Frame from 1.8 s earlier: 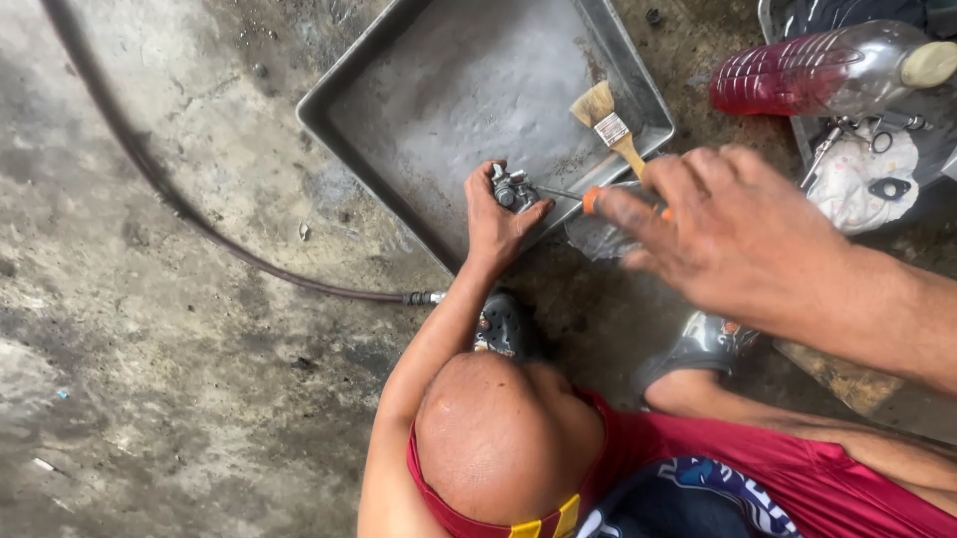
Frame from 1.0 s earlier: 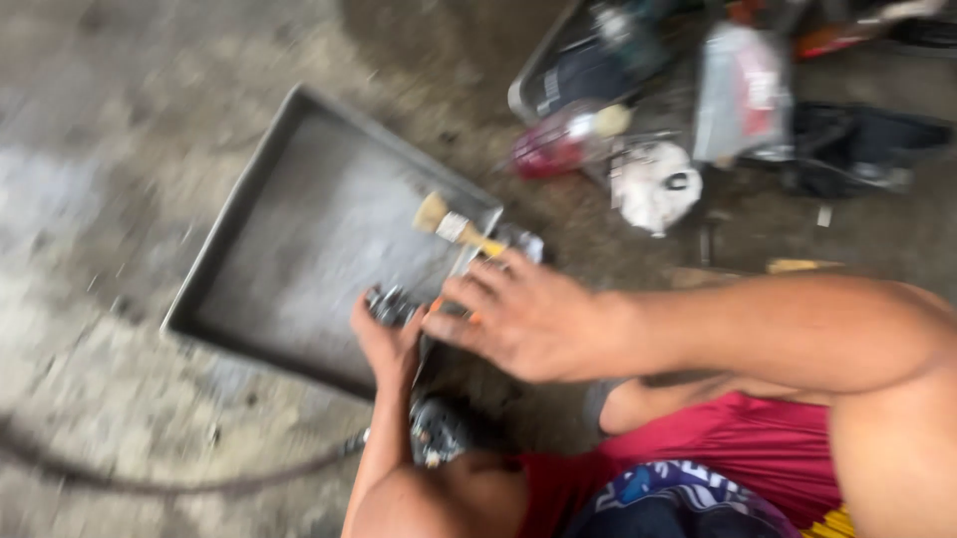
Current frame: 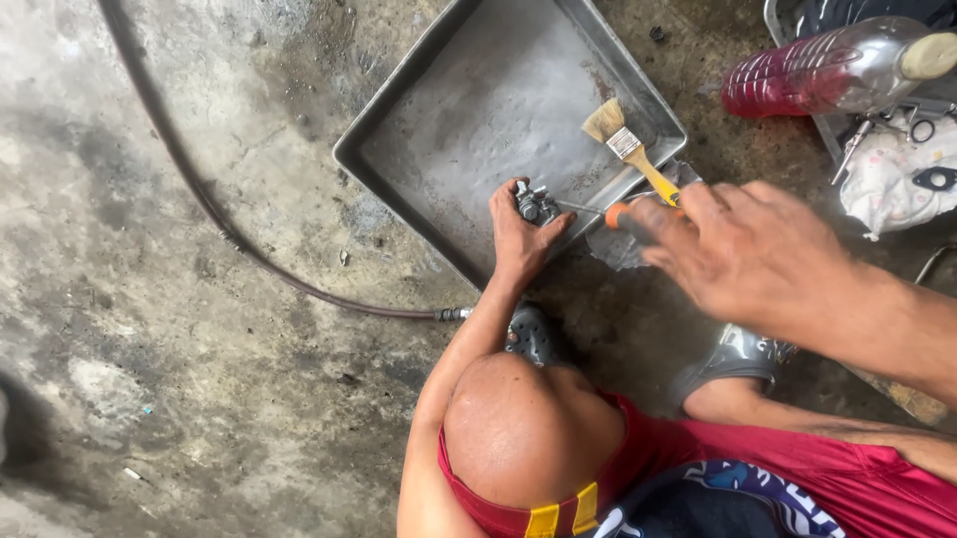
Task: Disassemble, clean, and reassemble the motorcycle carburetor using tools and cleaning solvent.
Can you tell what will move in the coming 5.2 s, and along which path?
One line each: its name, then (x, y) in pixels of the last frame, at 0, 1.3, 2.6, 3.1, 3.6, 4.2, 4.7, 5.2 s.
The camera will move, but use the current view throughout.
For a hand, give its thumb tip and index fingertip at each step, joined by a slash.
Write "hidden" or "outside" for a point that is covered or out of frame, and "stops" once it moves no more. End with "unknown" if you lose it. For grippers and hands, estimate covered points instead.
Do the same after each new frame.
metal carburetor: (535, 203) (540, 211) (546, 223) (556, 219) (513, 209) (524, 226) (522, 216) (526, 218)
orange-handled screwdriver: (618, 215) (622, 223) (625, 326) (625, 326) (625, 326) (625, 326) (674, 329) (637, 275)
small screw: hidden hidden hidden (573, 211) (509, 119) stops
left hand: (567, 218)/(523, 181) (569, 223)/(530, 188) (579, 248)/(532, 194) (589, 248)/(543, 194) (518, 202)/(477, 193) (542, 264)/(523, 179) (549, 239)/(497, 185) (553, 236)/(512, 196)
right hand: (655, 261)/(625, 202) (639, 287)/(654, 192) (577, 220)/(580, 222) (576, 209)/(579, 212) (548, 255)/(545, 195) (575, 241)/(567, 197) (712, 357)/(694, 328) (695, 311)/(660, 273)

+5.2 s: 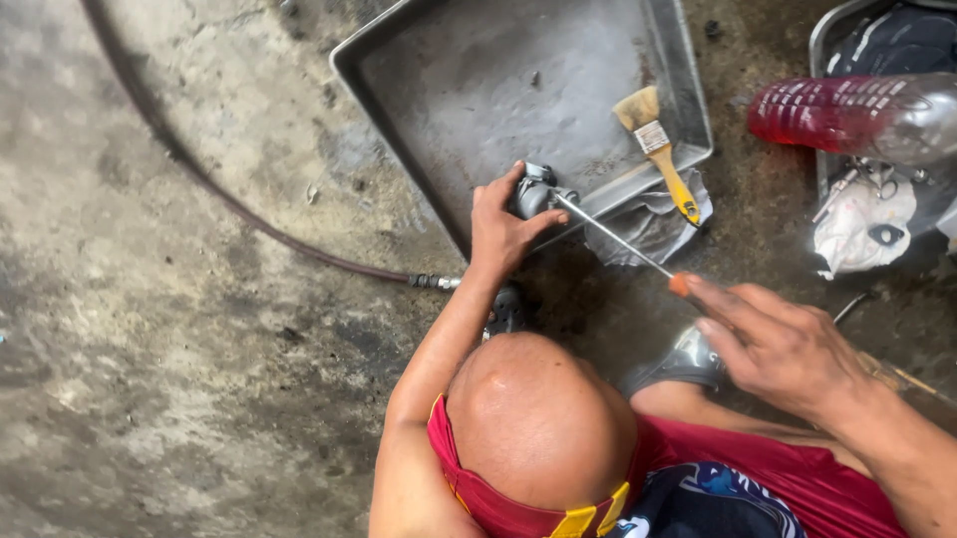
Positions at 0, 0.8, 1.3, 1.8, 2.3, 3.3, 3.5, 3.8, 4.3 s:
orange-handled screwdriver: (677, 281) (640, 225) (640, 230) (636, 211) (642, 206) (673, 220) (684, 225) (732, 234) (699, 238)
left hand: (563, 218)/(522, 165) (565, 211)/(526, 179) (563, 209)/(527, 185) (564, 208)/(529, 176) (564, 207)/(526, 179) (560, 205)/(521, 176) stops
right hand: (709, 323)/(687, 280) (688, 276)/(651, 227) (692, 281)/(650, 225) (704, 234)/(676, 220) (715, 245)/(742, 186) (673, 293)/(700, 183) (686, 286)/(694, 209) (664, 295)/(693, 202) (685, 292)/(704, 219)

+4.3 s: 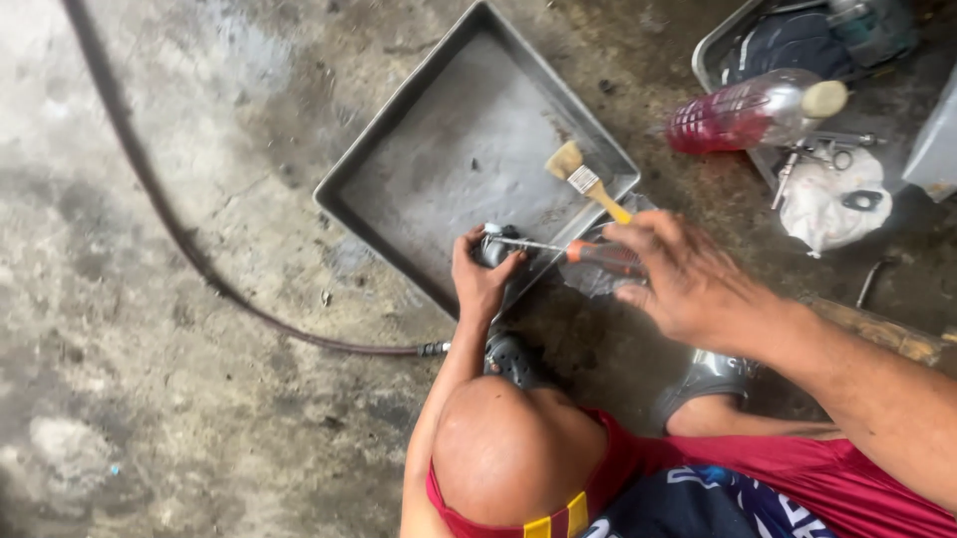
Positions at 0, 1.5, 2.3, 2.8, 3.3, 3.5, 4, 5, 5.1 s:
metal carburetor: (496, 247) (492, 239) (445, 208) stops
orange-handled screwdriver: (577, 251) (622, 258) (661, 366) stops
metal air blow gun: (810, 146) (810, 146) (810, 146) (810, 146) (898, 124) (773, 264) (739, 283) (682, 291) (684, 295)
small black gasket: (861, 200) (861, 200) (861, 200) (861, 200) (861, 200) (861, 200) (861, 200) (786, 156) (790, 153)
left hand: (525, 256)/(483, 233) (520, 253)/(480, 227) (416, 242)/(365, 212) unknown
right hand: (618, 299)/(607, 234) (658, 293)/(648, 258) (829, 252)/(814, 242) (827, 149)/(818, 128) (920, 150)/(913, 111) (807, 291)/(790, 254) (839, 172)/(839, 155) (776, 176)/(773, 148) (776, 176)/(773, 155)

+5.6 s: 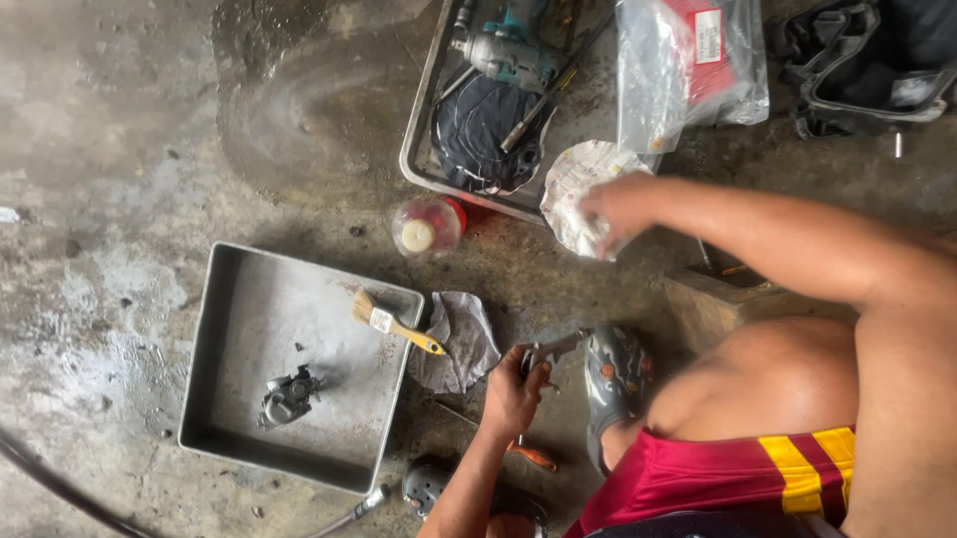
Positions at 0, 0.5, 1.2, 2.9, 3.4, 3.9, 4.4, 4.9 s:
metal air blow gun: (544, 353) (502, 497) outside hidden outside outside outside outside
dark red air hose: (67, 493) (67, 493) (67, 493) (172, 454) outside outside outside outside
round white and black rag: (589, 197) (549, 271) outside hidden (302, 507) stops
left hand: (548, 364)/(545, 357) (523, 472)/(484, 476) outside unknown
right hand: (598, 261)/(593, 227) (584, 308)/(604, 284) (473, 512)/(445, 499) outside/(200, 532) (314, 370)/(288, 353) (339, 529)/(333, 512) (361, 529)/(353, 507) (413, 517)/(407, 496)

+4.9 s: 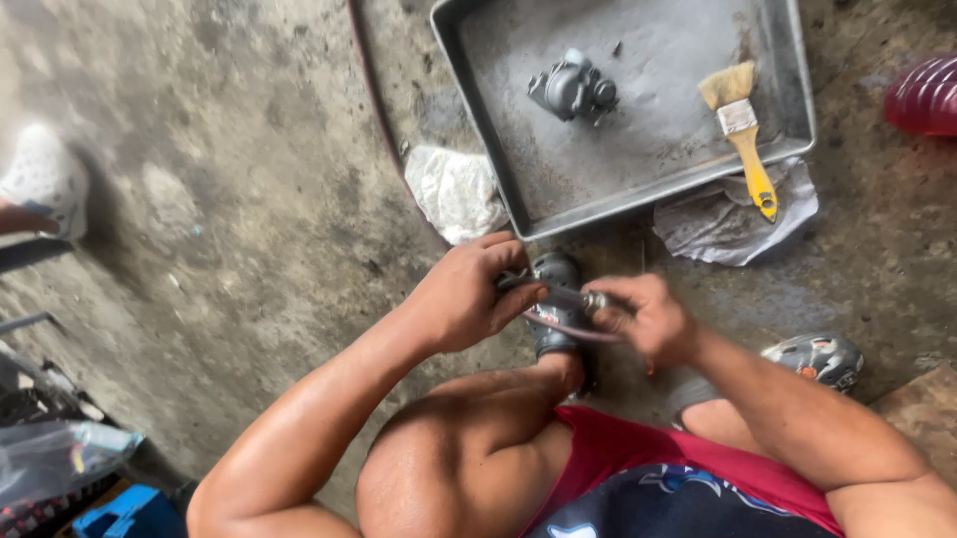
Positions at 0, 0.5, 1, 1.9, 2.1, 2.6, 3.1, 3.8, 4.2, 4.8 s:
metal air blow gun: (546, 293) (681, 261) (766, 191) (765, 167) (731, 156) (755, 207) (870, 169) (867, 346) (896, 355) (929, 343)
dark red air hose: (389, 142) (393, 148) (358, 32) outside outside outside outside outside outside outside
round white and black rag: (455, 191) (460, 170) outside outside outside outside outside outside outside outside
left hand: (549, 288)/(521, 278) (496, 236)/(474, 175) outside outside outside outside outside outside outside outside
right hand: (591, 316)/(582, 291) (668, 313)/(634, 248) (728, 197)/(705, 223) (734, 182)/(714, 182) (699, 180)/(685, 175) (715, 215)/(712, 197) (850, 168)/(818, 157) (873, 360)/(818, 317) (933, 362)/(850, 312) (942, 342)/(857, 340)

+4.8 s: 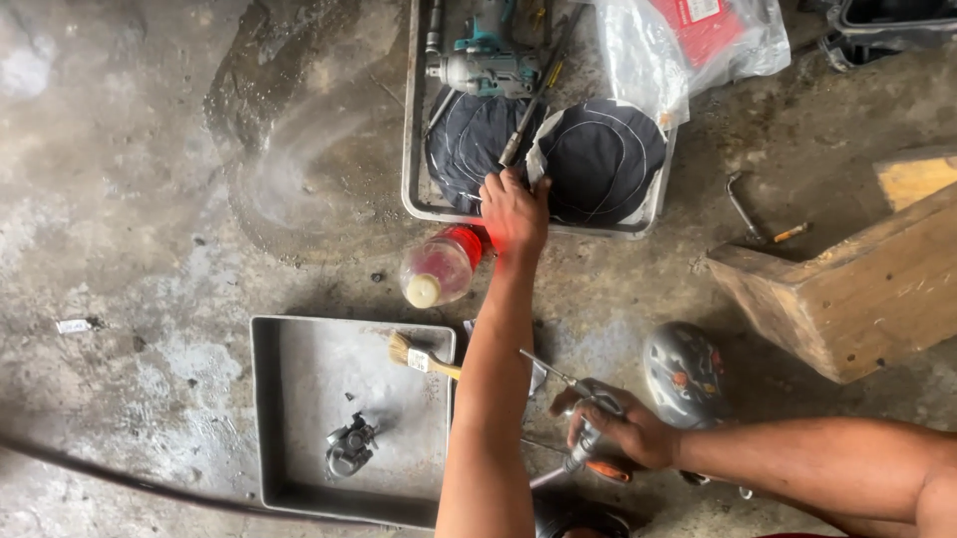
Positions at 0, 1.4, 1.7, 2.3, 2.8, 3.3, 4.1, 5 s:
metal air blow gun: (594, 402) (593, 404) (595, 399) (560, 442) (491, 496) outside (491, 488) (540, 396)
dark red air hose: (194, 498) (196, 501) (201, 499) (239, 534) outside (236, 529) (250, 496) (340, 497)
left hand: (546, 179)/(517, 176) (487, 203)/(493, 193) (529, 186)/(532, 177) outside/(493, 525) outside/(404, 516) outside (480, 489)/(470, 473) (546, 441)/(517, 389)
right hand: (585, 410)/(572, 443) (583, 413)/(556, 413) (587, 410)/(560, 405) (570, 410)/(543, 408) (494, 481)/(492, 478) outside/(454, 531) (559, 485)/(538, 457) (585, 420)/(600, 395)

